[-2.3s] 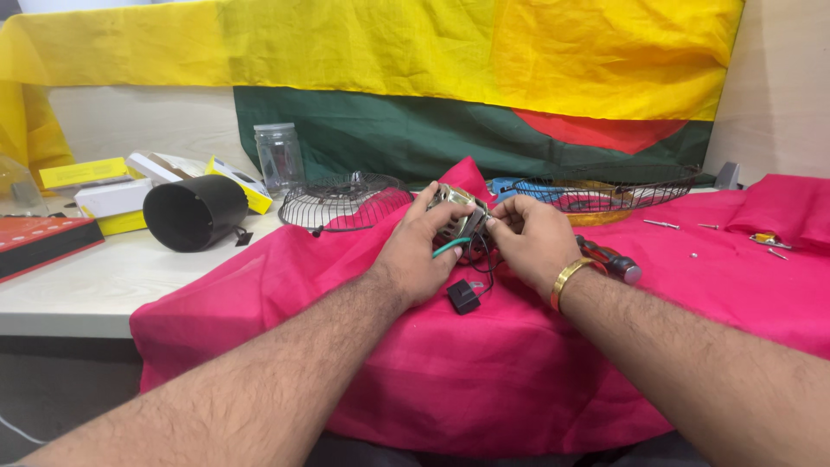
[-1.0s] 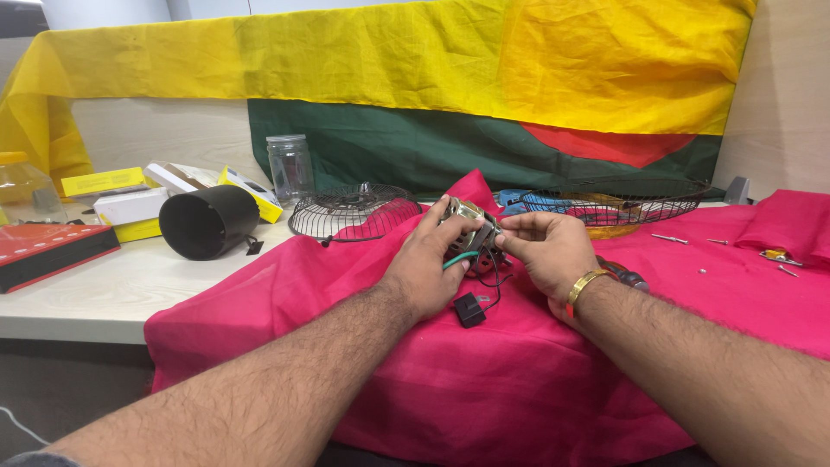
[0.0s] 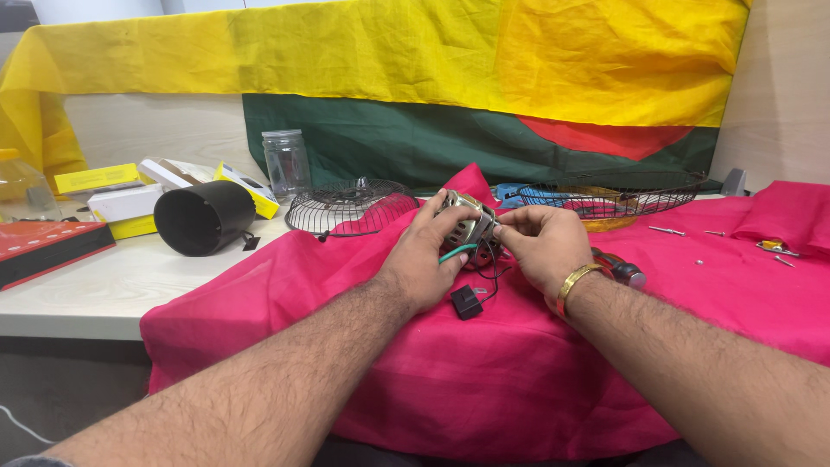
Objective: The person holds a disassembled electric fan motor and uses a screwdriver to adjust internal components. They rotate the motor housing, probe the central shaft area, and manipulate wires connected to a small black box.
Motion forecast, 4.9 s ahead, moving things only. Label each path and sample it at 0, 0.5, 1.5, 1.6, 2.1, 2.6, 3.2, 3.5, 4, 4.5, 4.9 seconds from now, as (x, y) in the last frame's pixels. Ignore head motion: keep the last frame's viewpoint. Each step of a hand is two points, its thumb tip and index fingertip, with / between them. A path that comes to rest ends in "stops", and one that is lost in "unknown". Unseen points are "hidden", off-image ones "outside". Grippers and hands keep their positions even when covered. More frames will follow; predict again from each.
metal fan motor with wires and capacitor: (467, 228) (468, 229) (469, 227) (466, 230) (462, 231) (472, 228) (490, 236) (489, 237) stops
black and red screwdriver: (610, 263) (610, 263) (610, 263) (610, 263) (592, 260) (617, 186) (648, 240) (666, 271) hidden hidden hidden
left hand: (465, 260)/(478, 214) (465, 260)/(479, 214) (469, 263)/(478, 214) (471, 266)/(477, 214) (473, 252)/(475, 208) (482, 257)/(457, 196) (494, 261)/(493, 205) (489, 251)/(467, 188) (501, 264)/(481, 225) (495, 255)/(483, 223) (495, 258)/(484, 224)
right hand: (496, 230)/(497, 225) (496, 229)/(497, 224) (615, 235)/(613, 234) (659, 254)/(659, 251) (614, 269)/(626, 253) (657, 175)/(674, 166) (704, 216)/(697, 195) (702, 263)/(701, 233) (681, 289)/(691, 248) (682, 292)/(697, 251) (680, 289)/(697, 251)

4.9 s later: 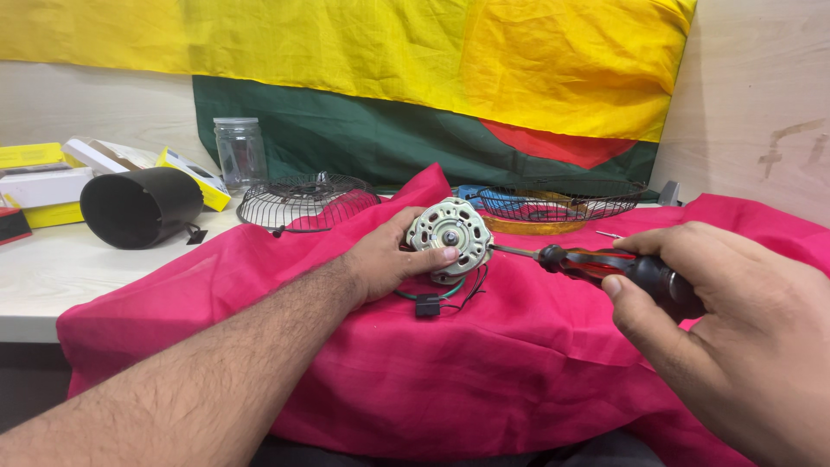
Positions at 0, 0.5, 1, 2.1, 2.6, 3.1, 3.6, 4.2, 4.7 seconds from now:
black and red screwdriver: (599, 266) (596, 267) (591, 262) (590, 265) (590, 250) (591, 277) (609, 259) (593, 303) (589, 303)
left hand: (452, 254)/(443, 221) (453, 253)/(444, 221) (454, 256)/(444, 223) (454, 256)/(443, 226) (454, 259)/(444, 225) (454, 259)/(443, 223) (454, 259)/(442, 219) (458, 265)/(438, 218) (457, 271)/(437, 224)
right hand: (614, 284)/(630, 250) (611, 282)/(628, 250) (600, 270)/(624, 249) (608, 276)/(625, 255) (594, 258)/(615, 225) (627, 296)/(629, 284) (659, 272)/(651, 247) (578, 322)/(602, 302) (577, 281)/(580, 319)

